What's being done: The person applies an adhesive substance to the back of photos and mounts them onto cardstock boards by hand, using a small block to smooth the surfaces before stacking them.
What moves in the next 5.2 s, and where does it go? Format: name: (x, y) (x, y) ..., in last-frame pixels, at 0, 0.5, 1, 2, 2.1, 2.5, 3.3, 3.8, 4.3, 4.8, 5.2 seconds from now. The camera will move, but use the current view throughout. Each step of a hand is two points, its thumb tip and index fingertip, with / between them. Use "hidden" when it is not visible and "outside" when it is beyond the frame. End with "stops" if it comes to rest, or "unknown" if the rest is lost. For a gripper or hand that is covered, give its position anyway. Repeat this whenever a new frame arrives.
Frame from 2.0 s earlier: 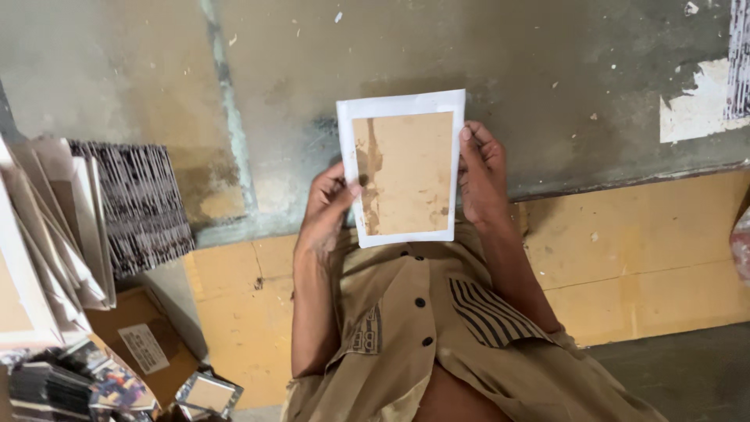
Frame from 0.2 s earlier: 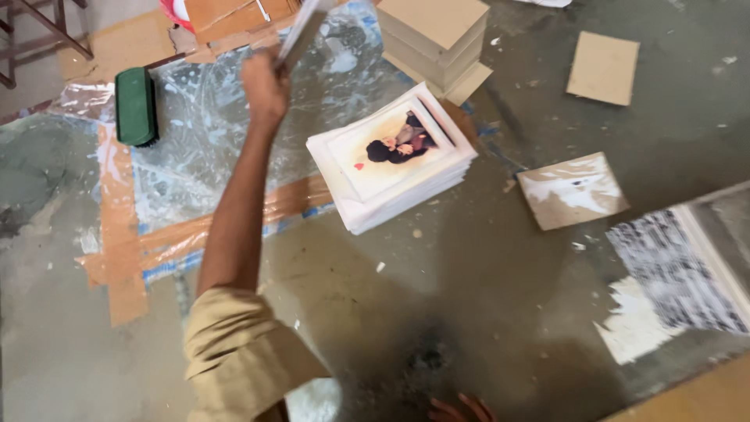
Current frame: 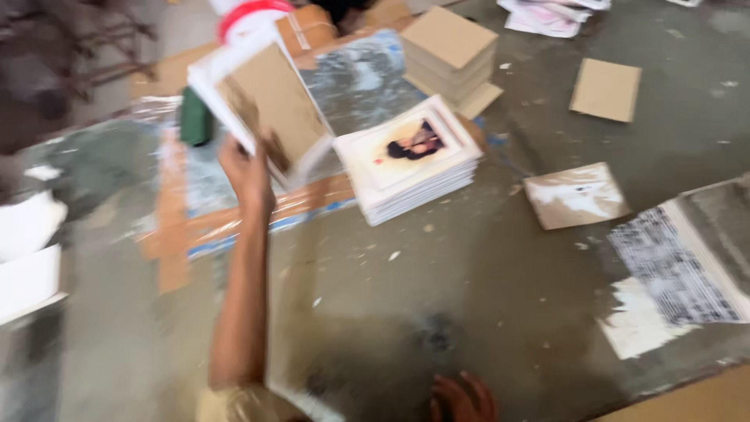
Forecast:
brown board with white photo paper border: (262, 105) (348, 393) (369, 417) outside outside outside outside outside (359, 415) stops
left hand: (270, 135)/(262, 135) outside/(321, 416) (320, 418)/(292, 389) (407, 414)/(387, 378) (416, 417)/(397, 378) (428, 421)/(414, 379) outside/(412, 384) outside/(413, 377) outside/(414, 379) stops
right hand: (433, 395)/(436, 386) (405, 393)/(400, 367) (403, 397)/(397, 363) (403, 402)/(396, 370) (405, 401)/(397, 372) (408, 406)/(396, 375) (440, 359)/(404, 368) (455, 354)/(398, 372) (456, 365)/(404, 355) (460, 361)/(407, 355) (462, 361)/(401, 362)

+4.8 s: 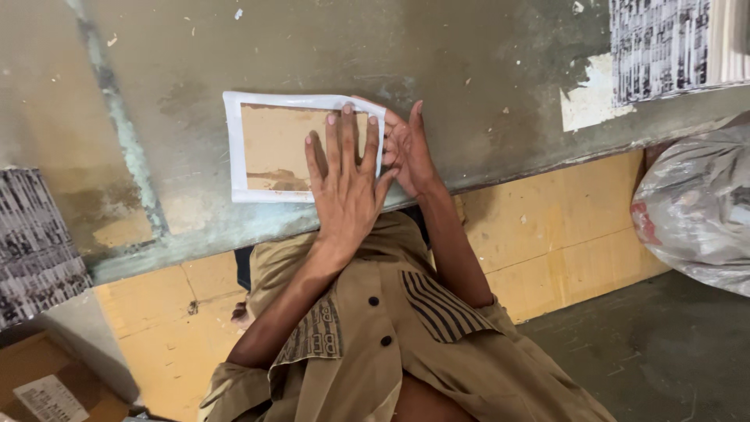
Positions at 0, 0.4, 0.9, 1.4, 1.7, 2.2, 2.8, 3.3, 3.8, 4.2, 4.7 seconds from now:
brown board with white photo paper border: (305, 149) (303, 147) (300, 149) (299, 152) (300, 152) (304, 148) (320, 147) (314, 167) (320, 163) (316, 164) (322, 161)
left hand: (396, 175)/(370, 123) (396, 175)/(368, 123) (393, 173)/(368, 126) (394, 174)/(369, 125) (393, 172)/(369, 125) (356, 161)/(321, 118) (279, 136)/(248, 98) (272, 171)/(239, 115) (280, 152)/(300, 122) (289, 155)/(300, 117) (301, 163)/(310, 129)
right hand: (423, 101)/(358, 102) (424, 101)/(353, 101) (418, 100)/(354, 102) (419, 101)/(354, 103) (420, 103)/(356, 105) (369, 126)/(359, 103) (358, 139)/(362, 108) (360, 151)/(358, 118) (354, 136)/(340, 111) (340, 148)/(331, 112) (330, 162)/(323, 129)

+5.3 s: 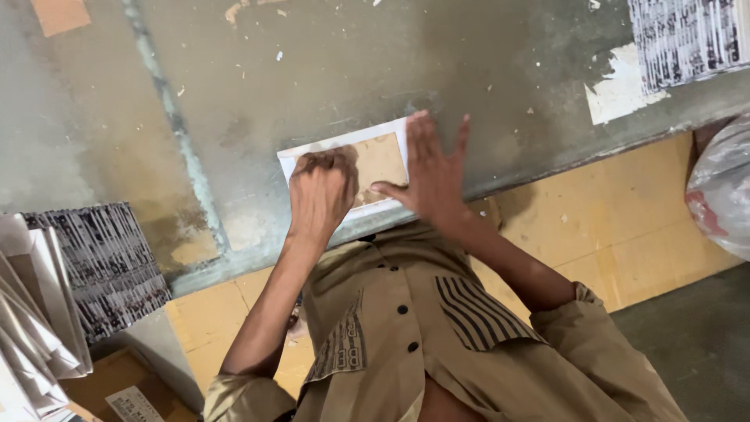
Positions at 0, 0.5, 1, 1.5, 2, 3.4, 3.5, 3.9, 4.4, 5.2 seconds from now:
brown board with white photo paper border: (357, 175) (301, 183) (348, 174) (349, 200) (371, 201) (383, 164) (383, 172) (378, 164) (364, 180) (360, 162)
left hand: (355, 172)/(346, 155) (313, 198)/(263, 172) (306, 193)/(262, 166) (323, 173)/(309, 179) (299, 192)/(308, 124) (354, 156)/(343, 130) (366, 142)/(349, 131) (335, 170)/(353, 163) (299, 135)/(319, 137) (318, 135)/(300, 109)
right hand: (375, 188)/(412, 118) (389, 179)/(429, 116) (360, 198)/(377, 135) (351, 226)/(411, 145) (392, 201)/(392, 181) (384, 205)/(420, 126) (385, 204)/(434, 125) (415, 131)/(414, 107) (392, 99)/(379, 113) (382, 136)/(382, 109)

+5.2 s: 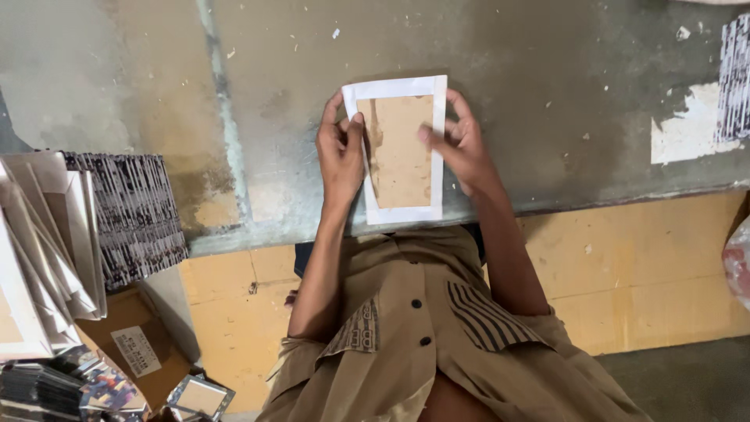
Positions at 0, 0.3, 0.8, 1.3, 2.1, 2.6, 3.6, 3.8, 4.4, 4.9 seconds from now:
brown board with white photo paper border: (398, 151) (397, 161) outside outside outside (350, 180) (352, 161) (350, 160) (346, 165) (373, 167)
left hand: (361, 117)/(347, 88) (351, 128)/(337, 88) (291, 191)/(275, 171) (315, 225)/(315, 214) (325, 245)/(320, 232) (311, 211)/(324, 179) (337, 165)/(335, 131) (319, 167)/(311, 138) (322, 136)/(302, 148) (337, 166)/(338, 173)
right hand: (426, 128)/(430, 101) (420, 164)/(415, 143) outside unknown

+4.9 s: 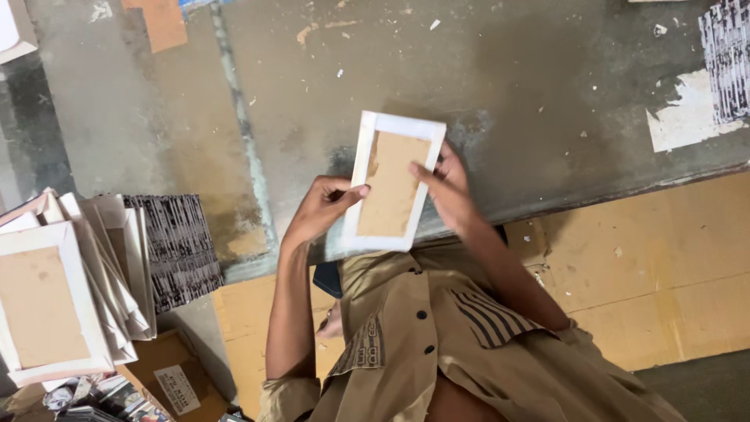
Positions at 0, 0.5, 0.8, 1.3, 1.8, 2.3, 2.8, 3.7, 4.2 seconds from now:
brown board with white photo paper border: (394, 183) (378, 176) (378, 175) (381, 181) (381, 182) (382, 189) (383, 188) (387, 192) (386, 186)
left hand: (361, 185)/(362, 192) (334, 124)/(352, 134) (335, 118)/(348, 131) (349, 126)/(350, 129) (352, 125)/(365, 142) (337, 123)/(360, 137) (349, 129)/(373, 133) (353, 144)/(368, 148) (345, 161)/(352, 144)
right hand: (410, 166)/(428, 133) (416, 111)/(395, 126) (411, 113)/(397, 126) (398, 122)/(390, 124) (398, 124)/(390, 126) (395, 128)/(388, 135) (395, 129)/(387, 133) (394, 133)/(386, 135) (397, 128)/(389, 133)

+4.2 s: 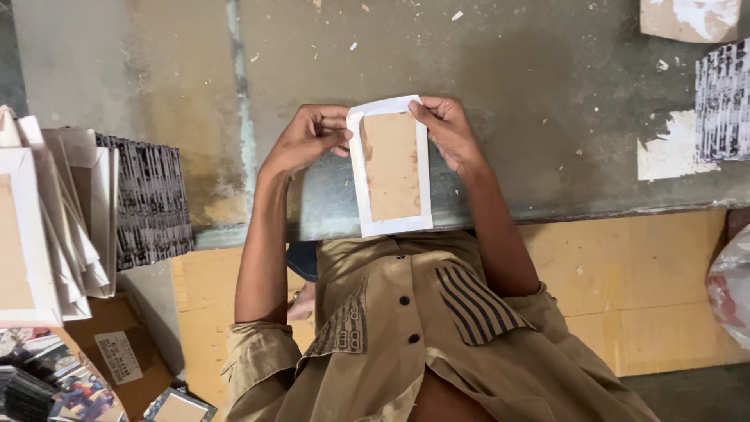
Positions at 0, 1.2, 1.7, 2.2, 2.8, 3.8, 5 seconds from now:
brown board with white photo paper border: (390, 165) (388, 179) (380, 176) (374, 176) (385, 174) (400, 141) (386, 162)
left hand: (351, 134)/(361, 117) (374, 155)/(374, 126) (358, 38)/(344, 10) (398, 46)/(391, 33) (414, 93)/(390, 92) (358, 85)/(378, 97) (377, 143)/(382, 96)
right hand: (410, 105)/(400, 111) (382, 174)/(381, 117) (376, 168)/(381, 128) (366, 163)/(428, 102) (381, 197)/(446, 126) (450, 90)/(425, 99) (405, 125)/(407, 117)

